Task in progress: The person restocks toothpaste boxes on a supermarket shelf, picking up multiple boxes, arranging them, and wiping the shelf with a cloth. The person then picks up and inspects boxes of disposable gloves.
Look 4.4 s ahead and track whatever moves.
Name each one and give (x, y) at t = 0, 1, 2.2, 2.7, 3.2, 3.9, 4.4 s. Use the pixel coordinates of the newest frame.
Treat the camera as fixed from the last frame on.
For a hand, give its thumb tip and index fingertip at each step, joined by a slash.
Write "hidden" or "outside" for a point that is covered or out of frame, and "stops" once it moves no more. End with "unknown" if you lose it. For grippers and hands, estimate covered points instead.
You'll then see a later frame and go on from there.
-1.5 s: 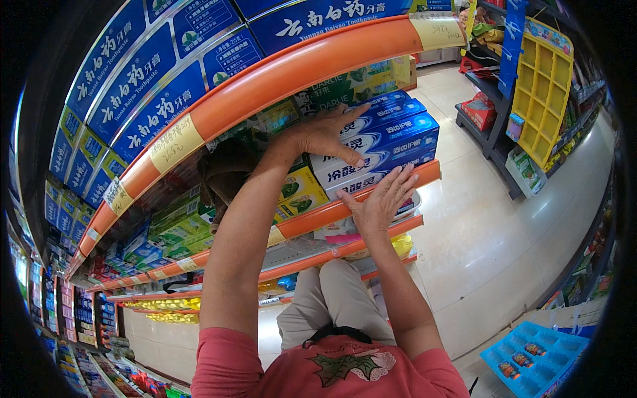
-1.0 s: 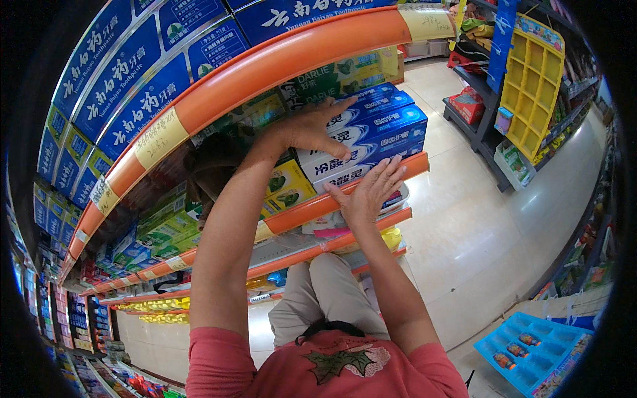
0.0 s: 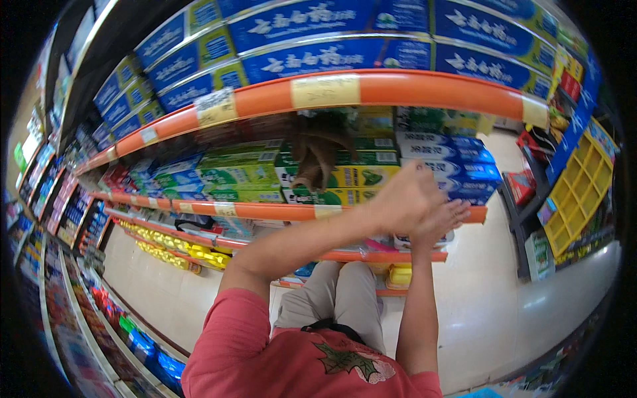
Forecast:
red and white disposable glove box: hidden (264, 224) (264, 224) hidden hidden (277, 230) (277, 231)
left hand: (435, 215)/(437, 197) (308, 319)/(312, 313) (263, 232)/(259, 225) (248, 211)/(254, 209) (241, 211)/(249, 207) (249, 237)/(259, 233) (241, 212)/(256, 213)
right hand: (411, 201)/(459, 200) (347, 298)/(349, 296) (311, 264)/(316, 263) (303, 204)/(300, 204) (308, 199)/(306, 199) (301, 210)/(298, 212) (301, 207)/(300, 210)

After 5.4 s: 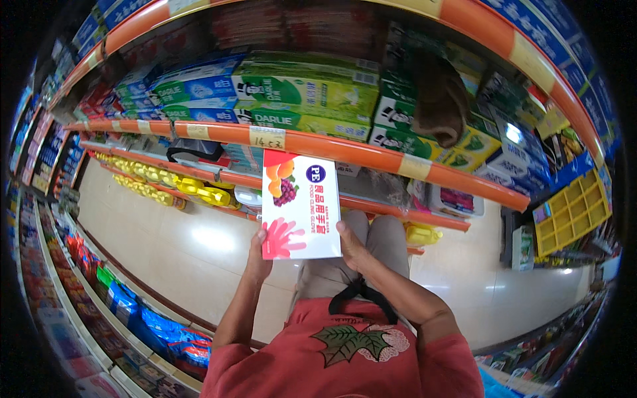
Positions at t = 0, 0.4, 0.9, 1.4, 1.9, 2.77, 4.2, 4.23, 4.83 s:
red and white disposable glove box: (301, 204) (338, 239) (385, 235) (378, 230) (377, 226) (388, 235) (430, 272) (430, 273) (437, 274)
left hand: (263, 227)/(282, 216) (297, 278)/(310, 261) (347, 259)/(352, 242) (344, 248)/(348, 238) (342, 242)/(349, 239) (365, 275)/(357, 241) (358, 265)/(335, 240) (359, 264)/(338, 243) (357, 264)/(347, 247)
right hand: (338, 223)/(322, 213) (372, 280)/(350, 262) (410, 280)/(382, 263) (405, 271)/(380, 257) (403, 260)/(409, 251) (395, 284)/(418, 254) (445, 280)/(436, 267) stops

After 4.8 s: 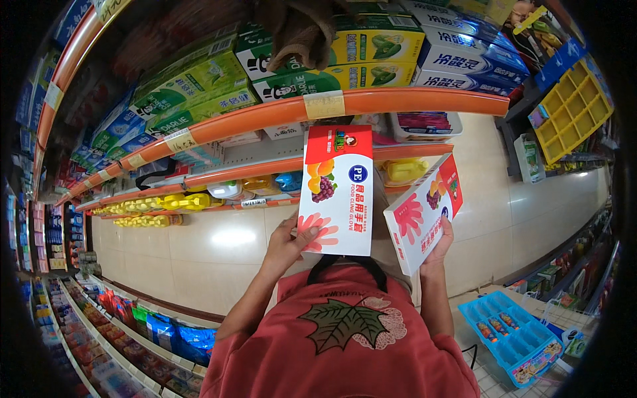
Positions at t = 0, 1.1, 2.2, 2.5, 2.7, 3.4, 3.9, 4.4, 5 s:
red and white disposable glove box: (426, 212) (404, 205) (441, 209) (454, 213) (482, 215) (473, 200) (467, 198) (469, 195) (470, 204)
red and white disposable glove box: (336, 189) (355, 199) (401, 215) (393, 210) (367, 209) (375, 203) (387, 197) (382, 194) (400, 214)
left hand: (317, 228)/(309, 211) (341, 198)/(322, 172) (373, 158)/(372, 167) (359, 157)/(362, 161) (299, 163)/(307, 161) (296, 204)/(304, 190) (304, 208)/(310, 189) (301, 205)/(306, 188) (333, 175)/(342, 152)
right hand: (441, 217)/(428, 202) (420, 199)/(395, 186) (457, 214)/(437, 192) (471, 216)/(455, 194) (492, 228)/(485, 205) (469, 225)/(471, 208) (453, 222)/(440, 203) (463, 224)/(461, 204) (491, 213)/(482, 197)

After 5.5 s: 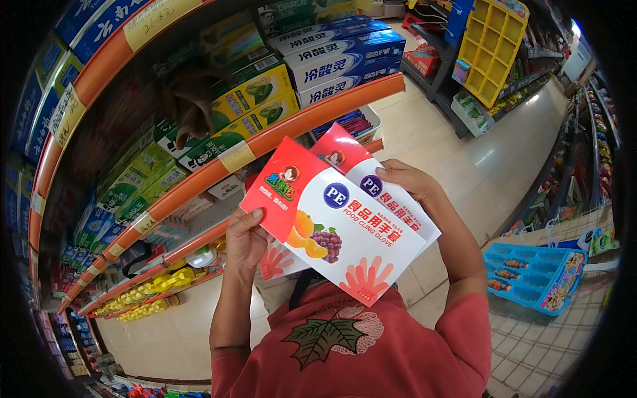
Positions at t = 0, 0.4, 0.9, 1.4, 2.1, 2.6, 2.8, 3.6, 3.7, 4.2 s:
red and white disposable glove box: (331, 221) (342, 221) (331, 222) (330, 222) (368, 214) (386, 216) (396, 222) stops
red and white disposable glove box: (276, 253) (276, 253) (276, 253) (276, 253) (276, 253) (276, 253) (265, 222) (262, 229) (257, 236) (251, 251)
left hand: (260, 207)/(267, 197) (276, 209)/(275, 198) (256, 199)/(265, 200) (252, 218)/(265, 211) (319, 242)/(322, 230) (250, 248)/(249, 244) (271, 263)/(262, 262) (278, 272)/(268, 261) (275, 278)/(265, 266) (267, 293)/(269, 271)
right hand: (375, 171)/(359, 181) (355, 172)/(337, 195) (340, 173)/(322, 193) (354, 161)/(321, 187) (391, 191)/(371, 173) (404, 191)/(384, 173) (411, 198)/(393, 182) stops

